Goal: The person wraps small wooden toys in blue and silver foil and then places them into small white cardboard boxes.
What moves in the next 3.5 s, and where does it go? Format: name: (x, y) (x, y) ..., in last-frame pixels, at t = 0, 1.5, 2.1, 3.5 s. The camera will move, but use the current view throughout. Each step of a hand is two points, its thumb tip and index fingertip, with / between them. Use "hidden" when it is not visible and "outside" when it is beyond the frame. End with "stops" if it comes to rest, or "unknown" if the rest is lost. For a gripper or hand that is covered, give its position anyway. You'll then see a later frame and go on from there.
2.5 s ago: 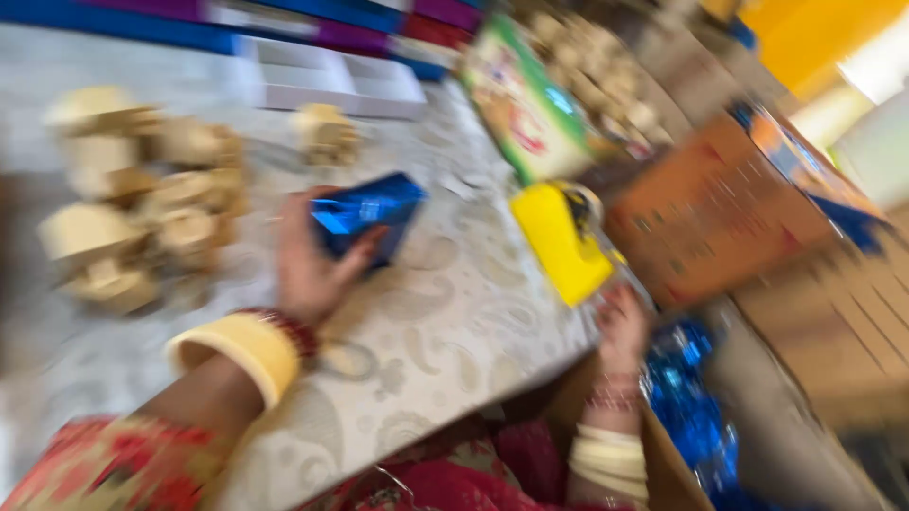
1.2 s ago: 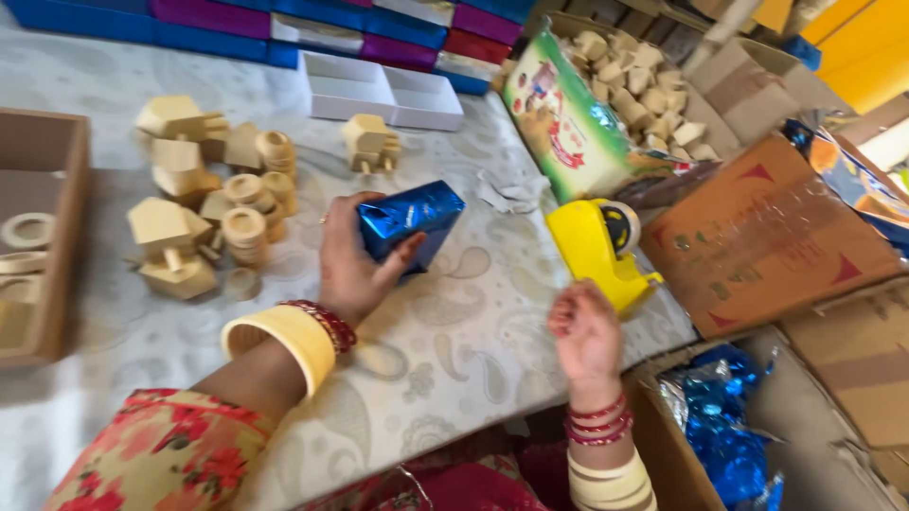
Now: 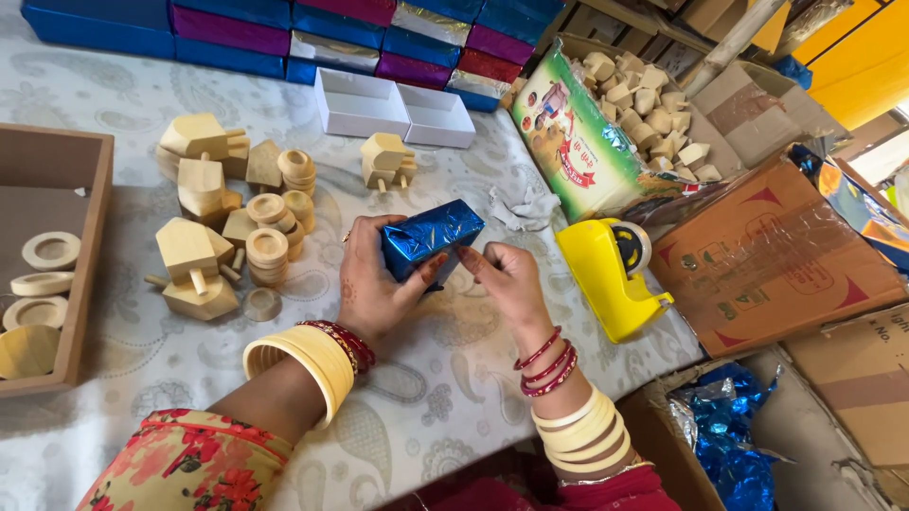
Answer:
blue foil-wrapped box: (430, 241) (438, 266) (438, 264) (425, 265)
left hand: (438, 259)/(397, 218) (407, 242)/(364, 216) (398, 227)/(358, 202) (424, 269)/(377, 223)
right hand: (464, 254)/(487, 278) (535, 225)/(480, 208) (536, 217)/(486, 204) (452, 304)/(456, 256)

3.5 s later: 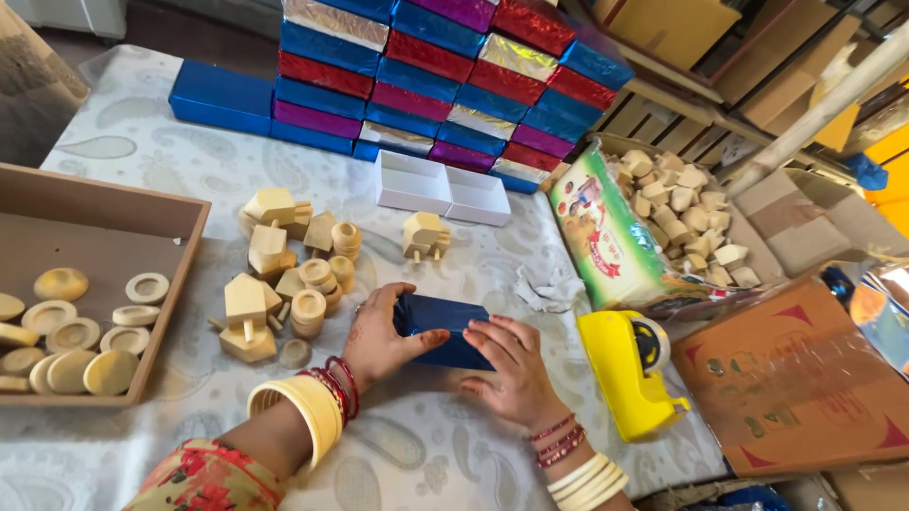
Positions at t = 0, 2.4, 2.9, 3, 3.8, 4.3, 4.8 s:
right hand: (464, 373)/(473, 330) (512, 361)/(522, 293) (514, 361)/(525, 291) (518, 357)/(530, 287) (535, 354)/(568, 281) (511, 359)/(552, 294) (479, 333)/(488, 298)

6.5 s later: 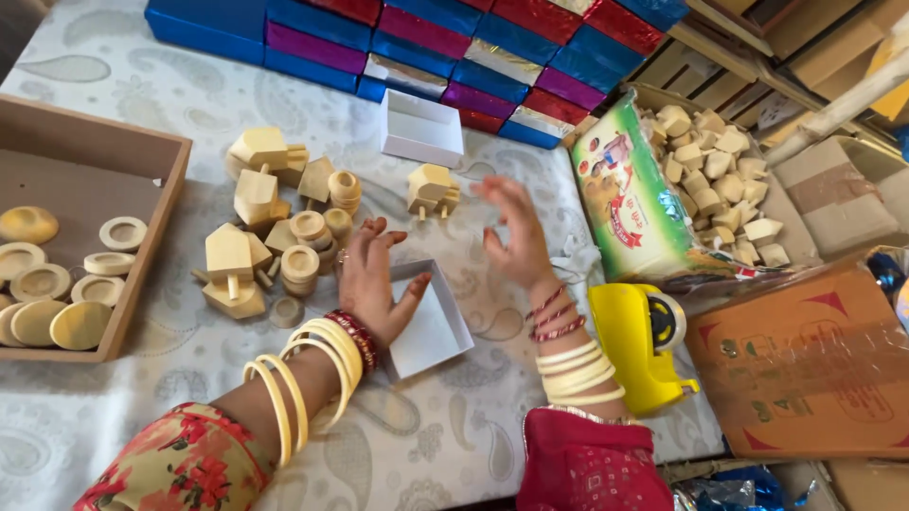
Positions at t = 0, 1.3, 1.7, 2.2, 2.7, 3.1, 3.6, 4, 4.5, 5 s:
small white cardboard box: (423, 321) (433, 339) (435, 327) (440, 331) (424, 315) stops
wooden spinning top: (430, 182) (408, 285) (408, 289) (412, 289) (397, 268) (398, 267) (398, 261) stops
wooden spinning top: (447, 199) (447, 199) (453, 196) (473, 219) (437, 285) (445, 296) (439, 287) stops
wooden spinning top: (422, 202) (422, 202) (422, 202) (422, 202) (422, 202) (422, 202) (434, 200) (444, 306) (410, 317) (415, 318)
left hand: (418, 274)/(398, 233) (399, 244)/(403, 243) (434, 285)/(414, 246) (419, 293)/(418, 252) (403, 275)/(402, 236) (405, 274)/(402, 236) (409, 244)/(404, 235) (385, 233)/(397, 233) (389, 234)/(399, 233) (425, 281)/(402, 233)
right hand: (488, 233)/(474, 190) (433, 280)/(413, 267) (440, 221)/(442, 177) (471, 248)/(462, 187) (456, 314)/(426, 271) (453, 308)/(428, 285) (445, 212)/(422, 189) (428, 302)/(454, 281) (416, 287)/(441, 299) (449, 305)/(430, 280)

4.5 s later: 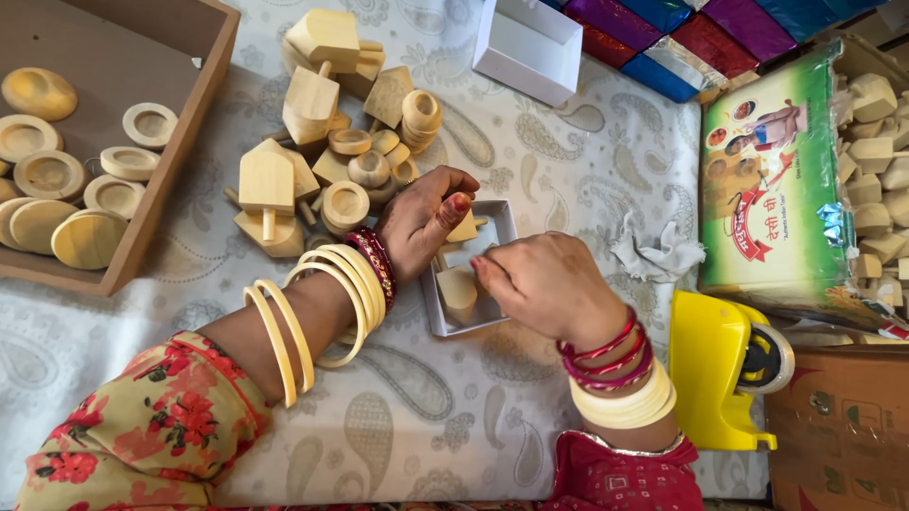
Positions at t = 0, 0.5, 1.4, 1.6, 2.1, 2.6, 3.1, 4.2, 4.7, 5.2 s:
small white cardboard box: (470, 270) (480, 265) (516, 254) (518, 253) (514, 258) (532, 259) (518, 270) (512, 268) (510, 272) (500, 276)
small wooden disc: (345, 203) (345, 203) (345, 203) (347, 200) (350, 191) (419, 196) (469, 243) (467, 231) (468, 237) (479, 244)
small wooden disc: hidden hidden hidden hidden (386, 197) (444, 203) (507, 248) (498, 249) (491, 258) (489, 269)
left hand: (461, 197)/(469, 185) (486, 258)/(473, 190) (512, 240)/(511, 181) (453, 176)/(444, 134) (373, 211)/(384, 148) (445, 226)/(465, 147) (492, 273)/(515, 210) (491, 247)/(479, 182) (489, 251)/(480, 195) (491, 260)/(486, 201)
right hand: (475, 267)/(500, 286) (508, 296)/(494, 259) (536, 276)/(520, 240) (543, 276)/(534, 204) (546, 250)/(544, 201) (550, 253)/(549, 196) (534, 260)/(522, 228) (509, 254)/(513, 219) (486, 254)/(514, 238) (494, 249)/(506, 236)

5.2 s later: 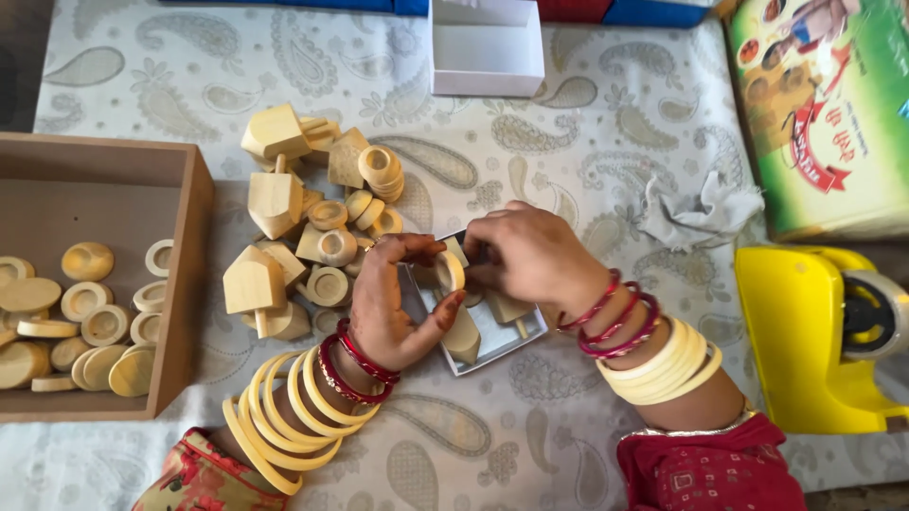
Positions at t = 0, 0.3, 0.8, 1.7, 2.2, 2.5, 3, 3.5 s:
small white cardboard box: (476, 301) (468, 307) (455, 305) (462, 300) (466, 297) (475, 293) (474, 284) (547, 208)
wooden spinning top: (440, 250) (440, 250) (440, 250) (440, 250) (440, 250) (436, 247) (429, 242) (517, 174)
wooden spinning top: (510, 305) (510, 305) (510, 305) (510, 305) (510, 305) (503, 296) (491, 279) (575, 205)
wooden spinning top: (460, 335) (460, 335) (460, 335) (460, 335) (460, 335) (460, 335) (438, 309) (536, 238)
small wooden disc: (450, 273) (441, 270) (445, 290) (452, 286) (452, 286) (451, 279) (461, 279) (541, 203)
left hand: (456, 292)/(425, 240) (446, 292)/(426, 243) (414, 273)/(398, 219) (417, 295)/(413, 225) (423, 295)/(431, 227) (445, 301)/(446, 228) (466, 339)/(424, 215) (427, 297)/(403, 194)
right hand: (474, 269)/(482, 253) (460, 285)/(450, 249) (454, 324)/(452, 270) (472, 283)/(482, 274) (466, 277)/(481, 268) (475, 272)/(484, 260) (475, 218)/(478, 190) (561, 147)/(551, 141)

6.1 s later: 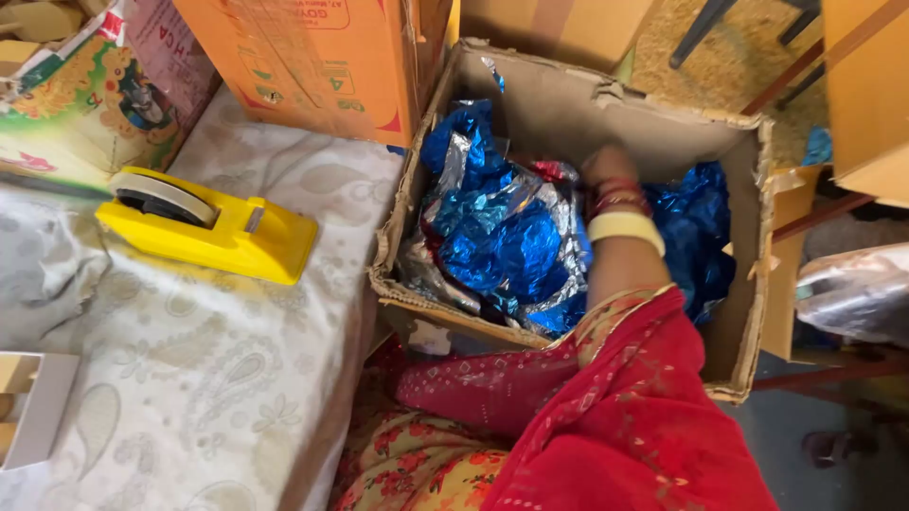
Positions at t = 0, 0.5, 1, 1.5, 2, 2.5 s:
silver and copper-red foil sheet: (561, 175) (478, 66) outside outside outside hidden
right hand: (591, 148)/(601, 138) (504, 40)/(511, 20) outside (126, 427)/(114, 423) outside (525, 175)/(527, 162)

